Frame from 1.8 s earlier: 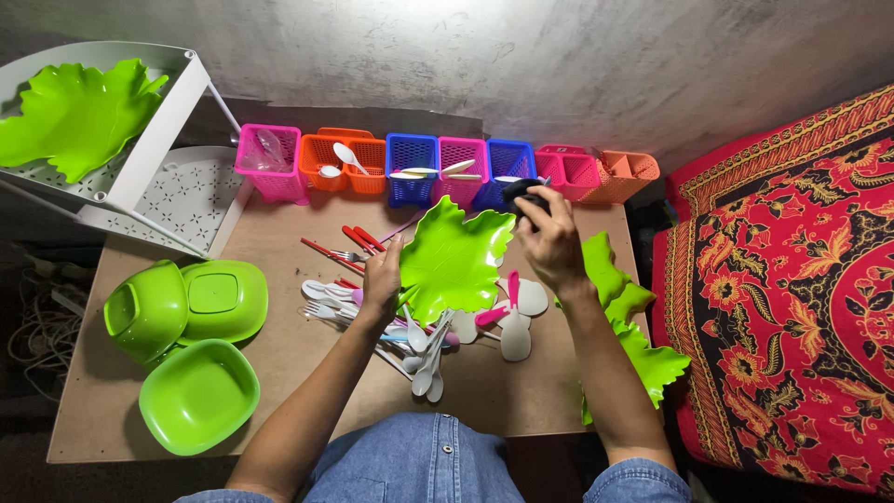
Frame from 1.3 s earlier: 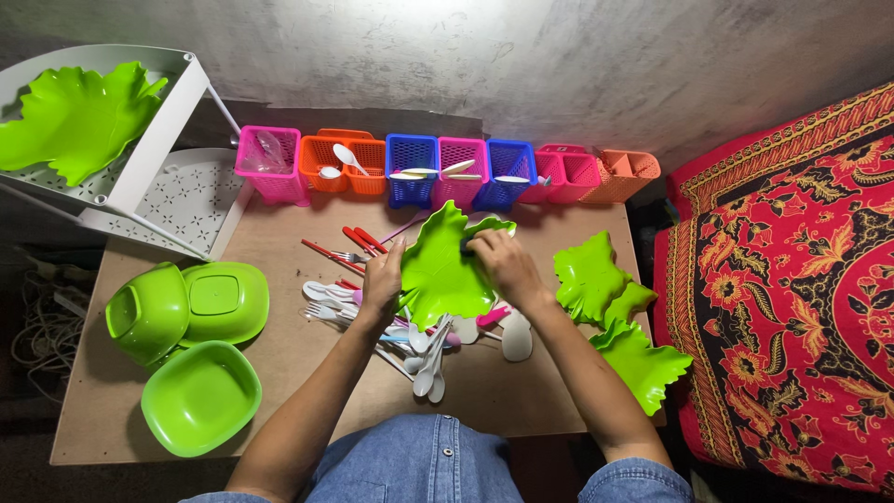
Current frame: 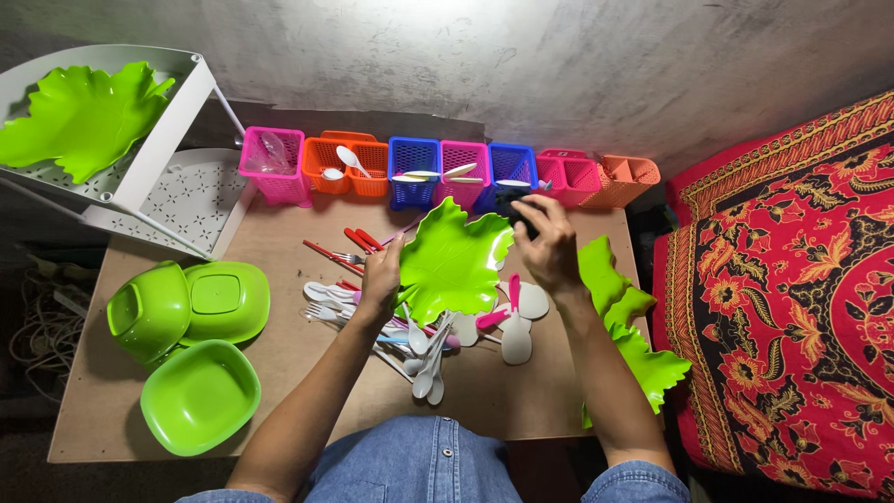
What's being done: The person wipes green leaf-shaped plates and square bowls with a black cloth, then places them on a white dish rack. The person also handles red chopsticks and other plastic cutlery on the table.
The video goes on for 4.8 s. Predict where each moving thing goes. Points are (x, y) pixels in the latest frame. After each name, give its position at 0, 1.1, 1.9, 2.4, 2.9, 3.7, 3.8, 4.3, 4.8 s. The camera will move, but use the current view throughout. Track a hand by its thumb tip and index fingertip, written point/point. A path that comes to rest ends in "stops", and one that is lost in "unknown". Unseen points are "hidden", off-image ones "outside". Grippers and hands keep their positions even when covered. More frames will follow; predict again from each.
black cloth: (511, 207) (422, 270) (432, 266) (532, 198) (446, 269) (431, 272) (450, 259) (506, 216) (477, 240)
left hand: (399, 234)/(417, 256) (405, 233)/(430, 245) (407, 228)/(431, 244) (400, 239)/(419, 257) (405, 242)/(428, 255) (407, 237)/(428, 248) (401, 237)/(423, 252) stops
right hand: (520, 225)/(517, 204) (441, 287)/(431, 271) (450, 282)/(432, 264) (532, 211)/(528, 196) (454, 287)/(443, 268) (449, 296)/(428, 273) (465, 279)/(447, 258) (511, 234)/(505, 208) (480, 253)/(478, 238)

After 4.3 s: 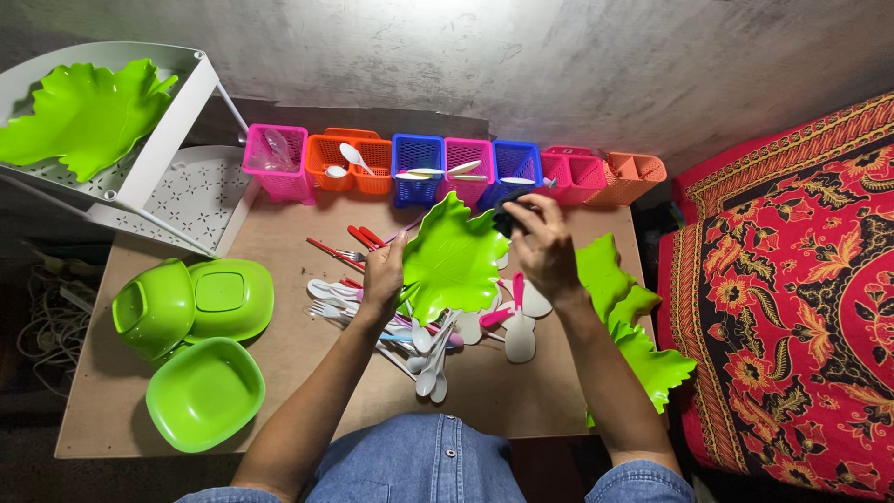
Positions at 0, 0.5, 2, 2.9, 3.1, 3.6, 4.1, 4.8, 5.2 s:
green leaf-shaped plate: (453, 257) (450, 260) (464, 271) (466, 273) (468, 271) (470, 261) (465, 265) (466, 271) (459, 262)
black cloth: (510, 214) (481, 238) (440, 258) (457, 241) (503, 188) (429, 263) (517, 177) (468, 215) (457, 219)
left hand: (402, 234)/(423, 250) (401, 239)/(422, 254) (420, 244)/(430, 268) (419, 244)/(439, 253) (421, 242)/(440, 250) (417, 232)/(437, 252) (414, 239)/(434, 247) (418, 240)/(438, 247) (409, 235)/(432, 241)
right hand: (515, 233)/(509, 207) (484, 251)/(481, 237) (451, 270)/(439, 257) (466, 257)/(455, 237) (508, 206)/(505, 186) (451, 285)/(429, 267) (518, 204)/(521, 175) (481, 233)/(469, 214) (476, 263)/(457, 224)

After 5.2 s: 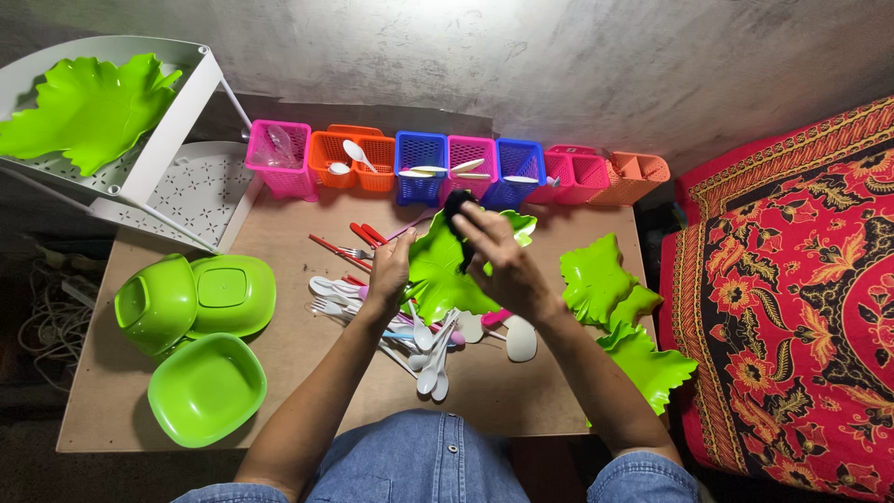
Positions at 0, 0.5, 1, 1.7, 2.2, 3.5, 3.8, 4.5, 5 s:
green leaf-shaped plate: (461, 260) (456, 251) (459, 247) (457, 248) (451, 251) (447, 240) (449, 237) (451, 232) (455, 249)
black cloth: (460, 217) (525, 217) (449, 243) (519, 198) (497, 225) (500, 219) (432, 273) (442, 260) (531, 192)
left hand: (411, 232)/(434, 238) (406, 230)/(427, 233) (405, 226)/(428, 236) (403, 229)/(425, 231) (402, 230)/(423, 231) (393, 221)/(413, 223) (395, 220)/(416, 221) (396, 218)/(416, 216) (402, 233)/(424, 237)
right hand: (478, 261)/(460, 222) (526, 232)/(523, 214) (464, 272)/(460, 247) (529, 223)/(518, 194) (494, 236)/(496, 221) (511, 231)/(500, 214) (437, 297)/(431, 274) (454, 275)/(448, 257) (530, 199)/(531, 185)

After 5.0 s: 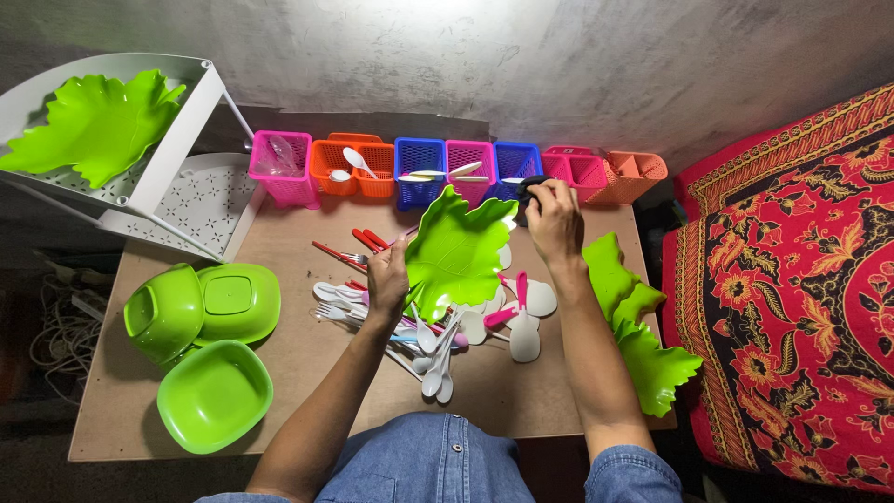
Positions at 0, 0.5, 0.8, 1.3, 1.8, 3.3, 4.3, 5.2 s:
black cloth: (529, 194) (443, 252) (526, 194) (441, 257) (533, 196) (506, 221) (515, 226) (514, 215)
left hand: (403, 237)/(424, 241) (403, 235)/(424, 234) (404, 237)/(418, 230) (405, 234)/(423, 231) (400, 234)/(420, 234) (404, 242)/(423, 259) (396, 239)/(412, 263) (392, 239)/(412, 249)
right hand: (528, 201)/(529, 187) (455, 274)/(446, 257) (523, 206)/(524, 192) (454, 276)/(442, 258) (533, 208)/(537, 190) (509, 227)/(508, 210) (515, 231)/(512, 214) (510, 226)/(512, 206)

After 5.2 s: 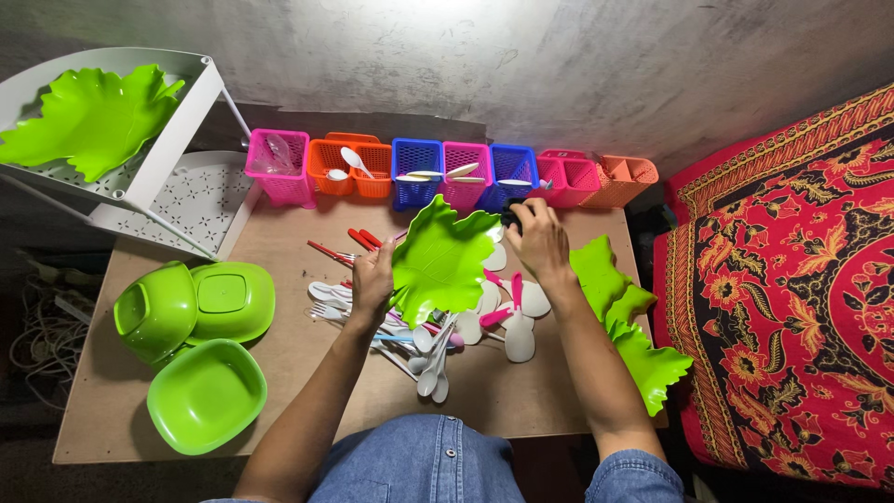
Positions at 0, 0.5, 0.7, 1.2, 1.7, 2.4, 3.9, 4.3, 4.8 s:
green leaf-shaped plate: (443, 258) (444, 252) (440, 254) (449, 245) (450, 254) (462, 272) (434, 224) stops
black cloth: (513, 215) (430, 252) (494, 219) (431, 258) (529, 190) (509, 182) (475, 249) (425, 266) (503, 230)
left hand: (391, 238)/(411, 249) (393, 235)/(414, 248) (388, 238)/(408, 239) (394, 228)/(418, 230) (395, 237)/(417, 249) (413, 245)/(431, 246) (376, 216)/(393, 210) (380, 214)/(401, 209) (374, 216)/(393, 212)
right hand: (509, 226)/(511, 206) (443, 276)/(425, 256) (491, 231)/(491, 213) (435, 282)/(428, 261) (522, 205)/(525, 185) (505, 194)/(504, 170) (479, 267)/(473, 240) (439, 290)/(425, 270) (505, 246)/(499, 222)

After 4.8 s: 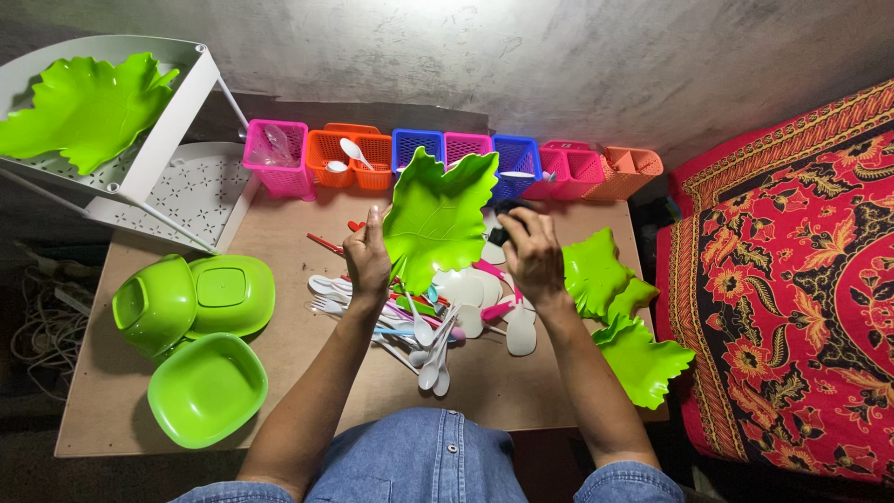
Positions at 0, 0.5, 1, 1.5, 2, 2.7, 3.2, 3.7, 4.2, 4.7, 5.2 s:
green leaf-shaped plate: (437, 215) (445, 229) (441, 213) (447, 219) (444, 218) (439, 219) (445, 228) (440, 222) (447, 231) (445, 226) (445, 223)
black cloth: (504, 224) (476, 199) (418, 290) (457, 212) (460, 240) (415, 281) (475, 212) (425, 281) (453, 222) (453, 241) (419, 264)
left hand: (374, 210)/(393, 207) (389, 214)/(409, 209) (382, 195)/(405, 196) (393, 201)/(414, 201) (388, 201)/(411, 206) (383, 200)/(405, 201) (396, 209)/(412, 209) (383, 208)/(401, 207) (397, 209)/(412, 213) stops
right hand: (505, 240)/(499, 216) (476, 213)/(478, 185) (436, 295)/(409, 280) (463, 222)/(461, 195) (471, 245)/(454, 223) (428, 299)/(409, 280) (475, 210)/(476, 194) (437, 297)/(421, 277) (455, 239)/(455, 210) (465, 255)/(447, 238) (426, 284)/(417, 258)

